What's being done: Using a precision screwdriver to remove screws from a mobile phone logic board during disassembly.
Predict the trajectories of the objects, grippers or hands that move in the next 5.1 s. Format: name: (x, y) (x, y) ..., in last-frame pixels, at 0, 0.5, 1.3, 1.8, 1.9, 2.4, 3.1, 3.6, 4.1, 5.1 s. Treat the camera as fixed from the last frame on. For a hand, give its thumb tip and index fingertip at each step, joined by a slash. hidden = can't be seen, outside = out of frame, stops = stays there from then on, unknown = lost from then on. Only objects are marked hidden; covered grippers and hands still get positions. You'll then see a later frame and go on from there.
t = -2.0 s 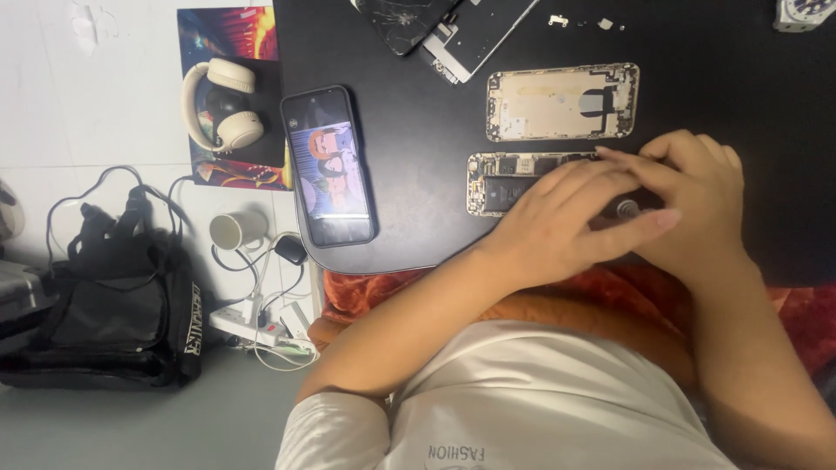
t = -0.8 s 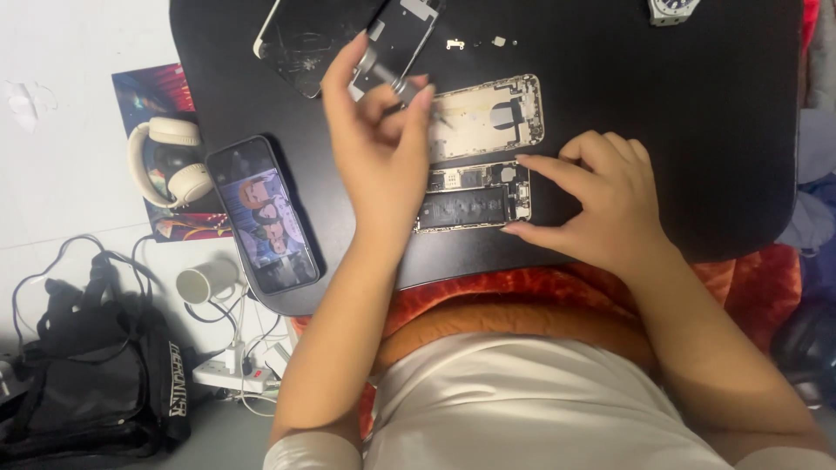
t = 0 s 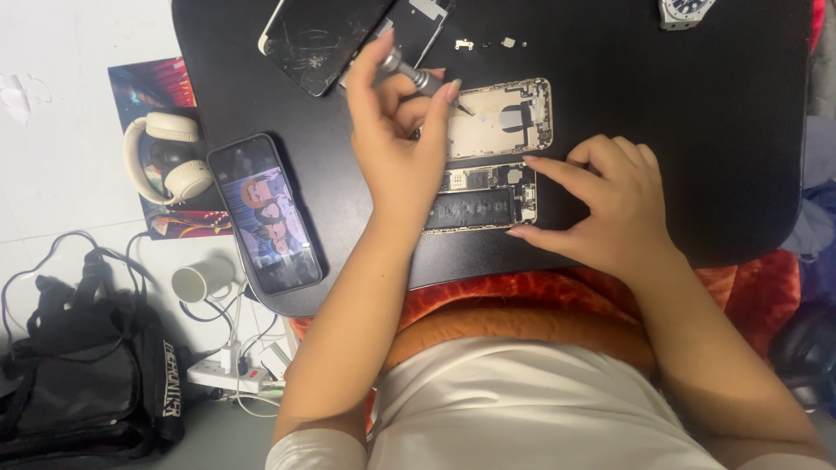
silver precision screwdriver: (427, 82) (446, 99) (448, 103) (450, 105) (451, 105) (452, 106) (450, 105) (451, 106) (450, 105) (496, 166)
left hand: (450, 88)/(389, 40) (467, 106)/(404, 49) (468, 108)/(405, 54) (469, 111)/(407, 61) (470, 111)/(407, 60) (471, 112)/(408, 61) (469, 112)/(407, 61) (469, 112)/(408, 63) (468, 112)/(406, 61) (517, 186)/(487, 140)
right hand: (510, 234)/(532, 162) (490, 148)/(505, 135) (502, 143)/(508, 148) (500, 145)/(510, 142) (500, 146)/(511, 141) (501, 142)/(509, 147) (503, 144)/(508, 148) (503, 143)/(507, 147) (504, 145)/(509, 147) (513, 225)/(528, 164)

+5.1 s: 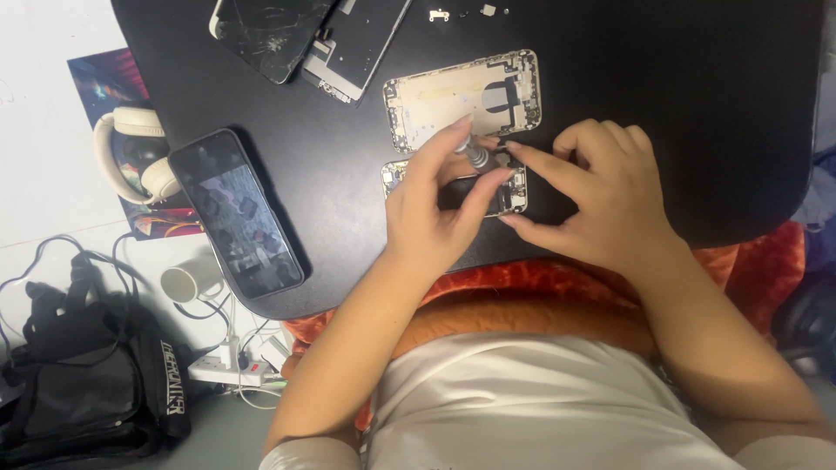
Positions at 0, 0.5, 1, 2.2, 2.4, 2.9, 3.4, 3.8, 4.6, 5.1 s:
left hand: (503, 176)/(466, 127) (507, 179)/(475, 131) (507, 180)/(476, 135) (505, 179)/(475, 136) (504, 179)/(473, 134) (496, 173)/(440, 121) (493, 171)/(435, 120) (493, 172)/(438, 119) (502, 177)/(456, 124) (508, 180)/(469, 130)
right hand: (502, 215)/(516, 149) (504, 215)/(517, 150) (505, 216)/(516, 149) (509, 192)/(516, 153) (510, 190)/(517, 154) (514, 188)/(516, 174) (517, 175)/(514, 188) (518, 176)/(516, 186) (507, 212)/(523, 145) (512, 198)/(520, 142)

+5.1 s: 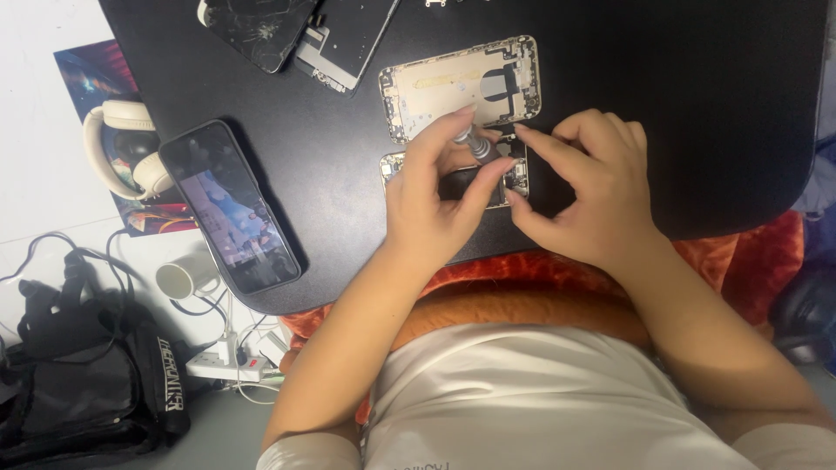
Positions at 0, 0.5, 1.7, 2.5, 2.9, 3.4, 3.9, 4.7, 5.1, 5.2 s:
left hand: (507, 169)/(467, 118) (515, 175)/(487, 132) (496, 166)/(463, 122) (495, 163)/(460, 116) (497, 164)/(461, 118) (498, 164)/(462, 118) (497, 165)/(457, 117) (497, 163)/(444, 113) (499, 166)/(452, 113) (499, 167)/(453, 113)
right hand: (511, 189)/(519, 131) (511, 189)/(518, 133) (510, 187)/(517, 129) (514, 185)/(517, 130) (518, 180)/(515, 131) (513, 182)/(516, 131) (511, 185)/(519, 132) (516, 171)/(517, 177) stops

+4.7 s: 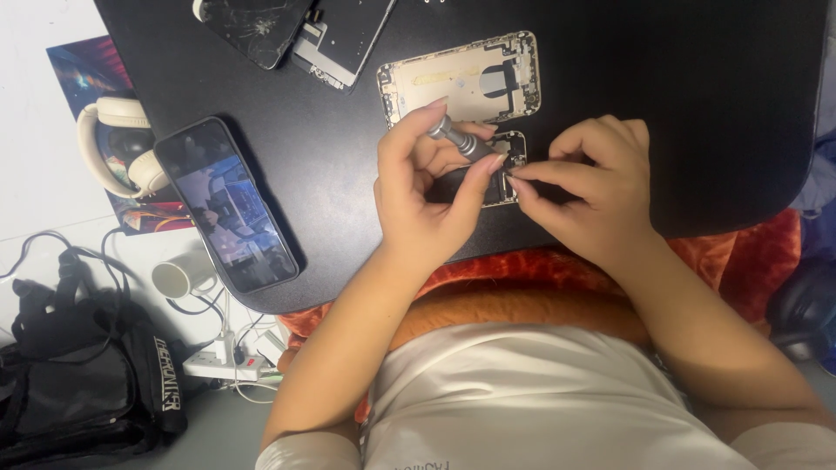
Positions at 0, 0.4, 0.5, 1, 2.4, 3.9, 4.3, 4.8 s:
silver precision screwdriver: (469, 145) (473, 146) (473, 146) (470, 146) (487, 155) (489, 158) (473, 148) (474, 149)
left hand: (496, 161)/(443, 110) (498, 164)/(451, 110) (498, 165)/(452, 110) (497, 164)/(447, 110) (508, 171)/(481, 128) (510, 173)/(486, 132) (502, 165)/(454, 116) (500, 165)/(452, 115)
right hand: (515, 169)/(516, 175) (514, 171)/(520, 176) (515, 171)/(521, 177) (512, 172)/(520, 172) (512, 181)/(516, 132) (512, 180)/(516, 133) (513, 171)/(517, 171) (513, 168)/(518, 176)

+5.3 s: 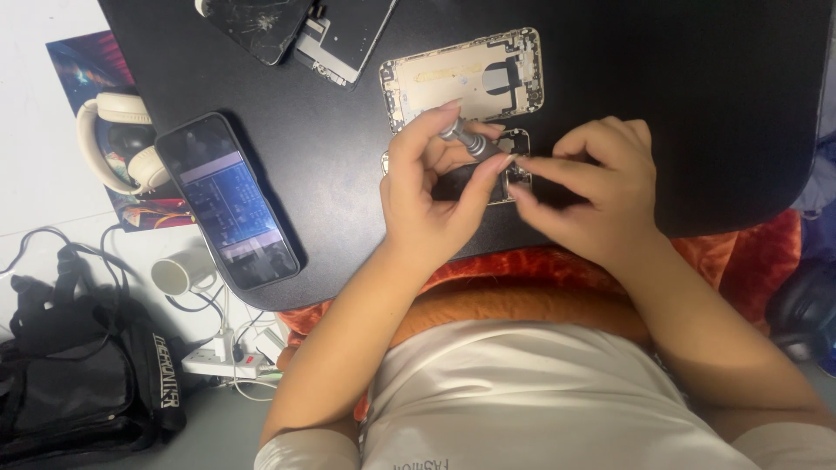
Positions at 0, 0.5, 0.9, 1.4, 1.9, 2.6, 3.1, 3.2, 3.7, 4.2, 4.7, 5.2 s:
silver precision screwdriver: (475, 144) (488, 151) (490, 151) (495, 153) stops
left hand: (503, 162)/(456, 112) (511, 170)/(484, 125) (514, 167)/(485, 124) (519, 176)/(527, 138) (510, 168)/(502, 126) stops
right hand: (509, 180)/(520, 164) (503, 191)/(525, 133) (503, 192)/(524, 133) (517, 180)/(522, 142) stops

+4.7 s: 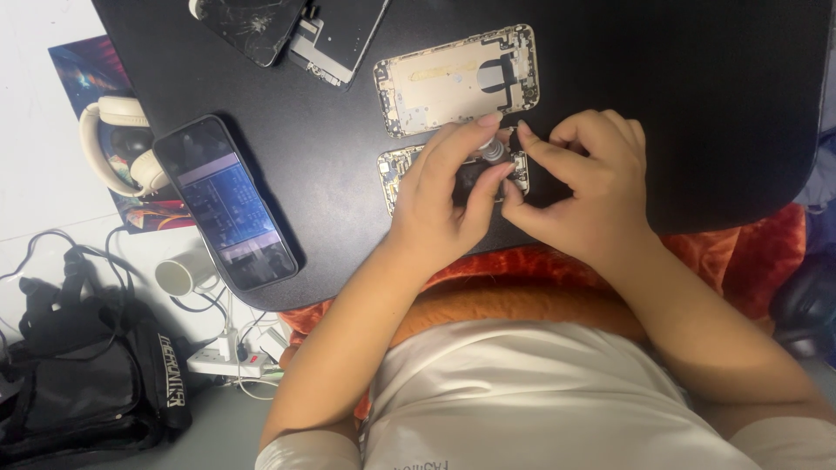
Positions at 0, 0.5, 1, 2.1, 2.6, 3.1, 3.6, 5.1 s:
silver precision screwdriver: (492, 150) (492, 152) hidden (500, 160) (523, 183) (514, 173) (463, 138) (465, 142)
left hand: (501, 164)/(493, 124) (502, 165)/(494, 125) (503, 178)/(514, 151) (497, 172)/(504, 139) (544, 196)/(538, 164) (511, 179)/(538, 169) (488, 156)/(433, 109) (493, 161)/(434, 114)
right hand: (511, 171)/(516, 140) (511, 171)/(516, 141) (512, 162)/(519, 151) (510, 171)/(518, 149) (516, 145)/(515, 142) (510, 152)/(526, 165) (514, 177)/(518, 133) (515, 164)/(523, 164)

